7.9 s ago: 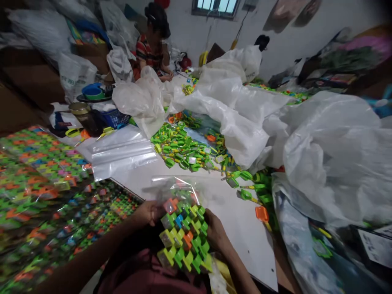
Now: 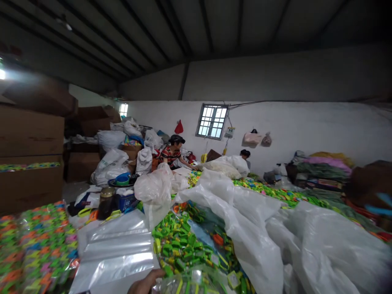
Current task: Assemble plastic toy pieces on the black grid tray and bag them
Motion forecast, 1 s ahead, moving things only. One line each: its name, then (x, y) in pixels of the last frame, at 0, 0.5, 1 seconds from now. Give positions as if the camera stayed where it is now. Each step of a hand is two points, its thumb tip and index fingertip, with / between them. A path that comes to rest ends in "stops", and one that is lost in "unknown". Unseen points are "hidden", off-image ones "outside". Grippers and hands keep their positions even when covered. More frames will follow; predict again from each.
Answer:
black grid tray filled with colorful toy pieces: outside (180, 289) outside
clear plastic bag: outside (187, 265) (181, 288)

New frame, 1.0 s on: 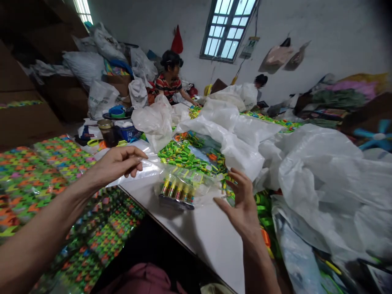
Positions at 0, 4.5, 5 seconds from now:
left hand: (145, 159)/(146, 158) (147, 171)/(154, 172) (146, 164)/(147, 170)

